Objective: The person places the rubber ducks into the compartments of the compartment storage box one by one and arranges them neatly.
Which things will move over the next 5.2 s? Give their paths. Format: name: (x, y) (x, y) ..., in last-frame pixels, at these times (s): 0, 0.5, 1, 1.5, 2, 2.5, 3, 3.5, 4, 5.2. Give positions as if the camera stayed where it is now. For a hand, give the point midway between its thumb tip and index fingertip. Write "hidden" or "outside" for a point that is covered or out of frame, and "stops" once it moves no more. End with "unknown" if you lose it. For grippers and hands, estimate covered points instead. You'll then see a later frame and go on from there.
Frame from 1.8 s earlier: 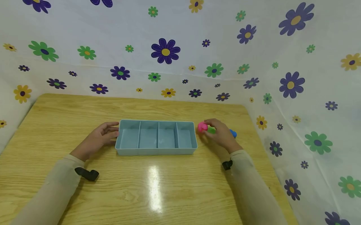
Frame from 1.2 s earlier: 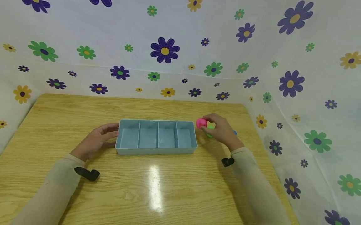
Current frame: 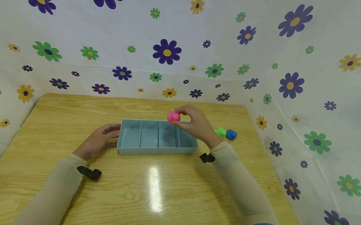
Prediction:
pink rubber duck: (174, 117) (151, 122) (133, 127) (129, 133) (130, 134) stops
right hand: (175, 118) (153, 123) (134, 129) (130, 135) (131, 134) (130, 136) (130, 136) (142, 126) (177, 117) (212, 124)

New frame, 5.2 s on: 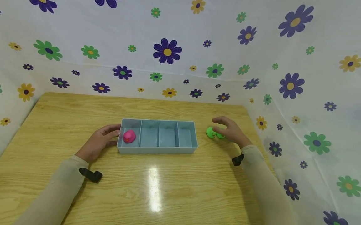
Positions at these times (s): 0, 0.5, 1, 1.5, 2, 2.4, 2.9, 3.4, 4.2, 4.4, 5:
green rubber duck: (210, 133) (211, 132) (211, 132) (211, 131) (211, 129) (208, 125) (199, 120) (182, 119) (155, 127) (151, 129) (149, 135)
right hand: (212, 124) (212, 129) (211, 132) (212, 131) (212, 128) (209, 125) (200, 121) (184, 120) (157, 126) (153, 129) (149, 133)

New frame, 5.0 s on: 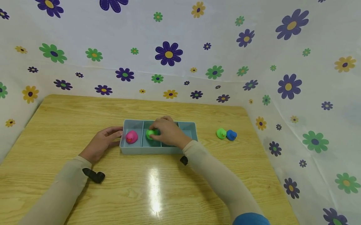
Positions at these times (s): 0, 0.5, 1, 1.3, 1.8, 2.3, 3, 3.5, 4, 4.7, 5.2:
right hand: (151, 134) (151, 136) (151, 136) (151, 136) (151, 135) (169, 125) (195, 125) (212, 127) (219, 130) stops

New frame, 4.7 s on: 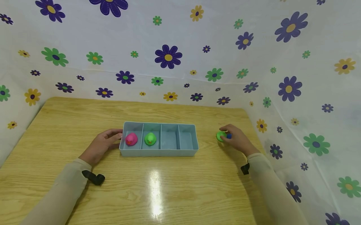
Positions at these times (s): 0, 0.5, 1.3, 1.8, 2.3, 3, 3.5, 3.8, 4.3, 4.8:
green rubber duck: (221, 136) (221, 136) (219, 136) (218, 135) (216, 131) (209, 126) (200, 125) (193, 124) (182, 125) (172, 131)
right hand: (220, 133) (220, 134) (219, 134) (219, 133) (217, 130) (211, 125) (202, 125) (195, 125) (184, 126) (172, 132)

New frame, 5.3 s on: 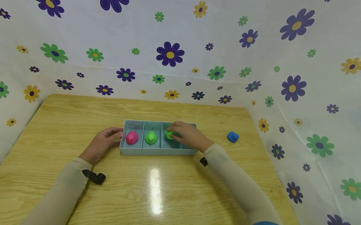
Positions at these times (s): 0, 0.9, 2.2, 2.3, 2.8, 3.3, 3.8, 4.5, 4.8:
right hand: (170, 134) (169, 137) (178, 132) (181, 131) (205, 127) (226, 128) (232, 132) (233, 134) (233, 135)

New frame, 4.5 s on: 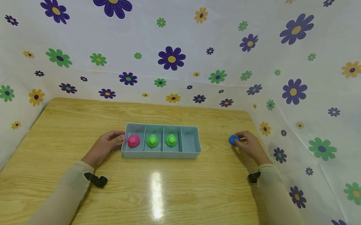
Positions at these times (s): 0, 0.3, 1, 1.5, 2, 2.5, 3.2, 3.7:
blue rubber duck: (234, 140) (234, 140) (233, 138) (232, 137) (228, 136) (224, 135) (216, 133) (209, 131)
right hand: (234, 137) (234, 138) (234, 135) (232, 134) (228, 134) (224, 133) (217, 132) (210, 130)

